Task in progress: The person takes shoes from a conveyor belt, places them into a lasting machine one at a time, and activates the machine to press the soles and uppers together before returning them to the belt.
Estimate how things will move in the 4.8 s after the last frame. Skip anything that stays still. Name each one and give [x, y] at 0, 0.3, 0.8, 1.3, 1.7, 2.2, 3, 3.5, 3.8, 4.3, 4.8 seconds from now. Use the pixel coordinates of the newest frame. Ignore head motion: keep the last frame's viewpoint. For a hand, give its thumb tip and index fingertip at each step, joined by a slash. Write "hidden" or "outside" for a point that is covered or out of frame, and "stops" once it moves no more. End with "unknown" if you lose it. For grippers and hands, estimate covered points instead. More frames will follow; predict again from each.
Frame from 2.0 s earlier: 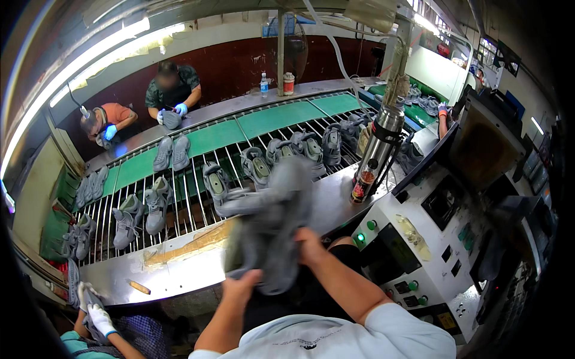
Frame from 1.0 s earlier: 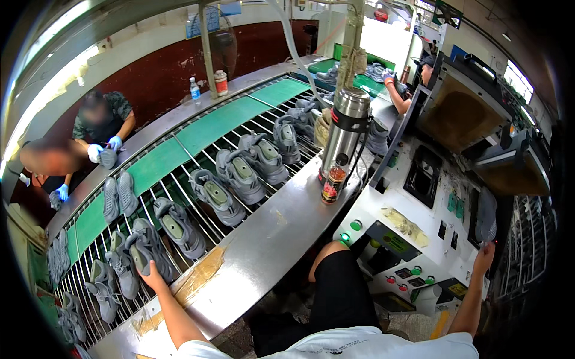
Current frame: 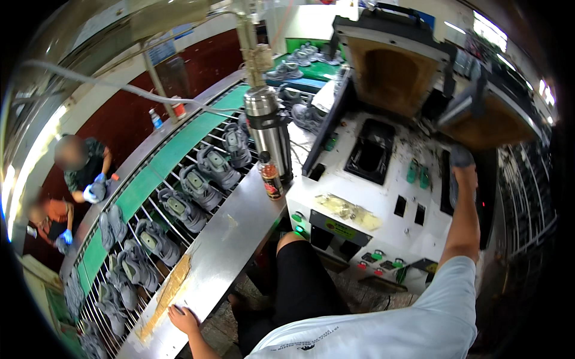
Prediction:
gray sneaker: [461, 172] [481, 170] [387, 212] [164, 325] stops
gray sneaker: hidden hidden [123, 216] [123, 216] [123, 216] [128, 207] [142, 201] [342, 291] [447, 233] [463, 174] [461, 176]
left hand: [183, 310]/[172, 306] [183, 312]/[172, 308] [250, 290]/[249, 268] [169, 345]/[157, 333] [134, 326]/[131, 324] [140, 218]/[138, 228] [130, 201]/[135, 211] [304, 281]/[300, 290] [317, 271]/[312, 276] [312, 269]/[308, 273] [340, 275]/[337, 274]
right hand: [456, 171]/[473, 165] [464, 186]/[488, 186] [403, 228]/[394, 206] [211, 330]/[201, 324] [226, 267]/[224, 266] [236, 254]/[234, 254] [223, 242]/[220, 213] [374, 299]/[386, 250] [448, 255]/[473, 220] [463, 162]/[473, 156] [460, 192]/[469, 187]

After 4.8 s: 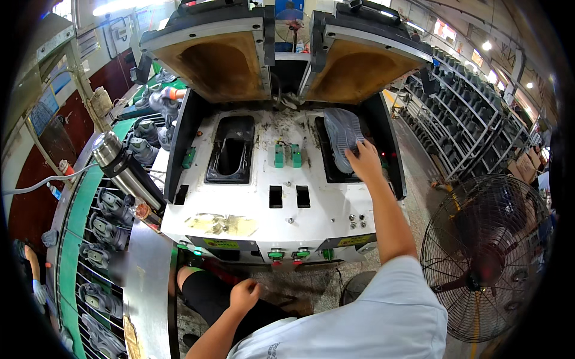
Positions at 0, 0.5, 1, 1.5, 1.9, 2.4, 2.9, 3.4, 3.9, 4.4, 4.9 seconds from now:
gray sneaker: outside outside outside outside [109, 357] [104, 350] stops
gray sneaker: hidden hidden outside outside outside outside outside hidden outside outside [142, 293]
left hand: [260, 286]/[257, 286] [292, 265]/[295, 262] outside outside [119, 356]/outside outside [97, 356]/[92, 356] unknown
right hand: [352, 154]/[362, 144] [381, 243]/[382, 250] [278, 221]/[276, 209] [296, 211]/[297, 205] [300, 208]/[301, 204] [228, 289]/[225, 287] [209, 303]/[208, 301] [215, 303]/[214, 302] [217, 326]/[215, 324] [216, 338]/[212, 335] [164, 288]/[147, 286]

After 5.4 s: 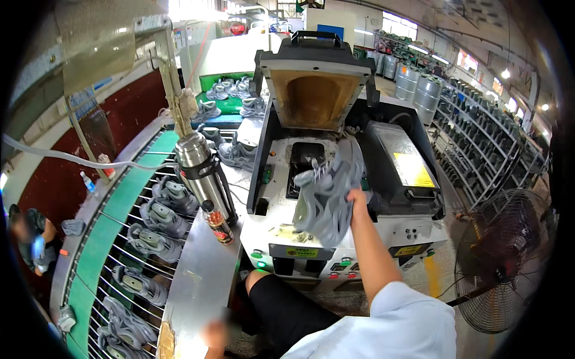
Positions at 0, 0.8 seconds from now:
gray sneaker: [331, 193] [317, 162]
right hand: [350, 197]/[347, 184] [312, 157]/[328, 151]

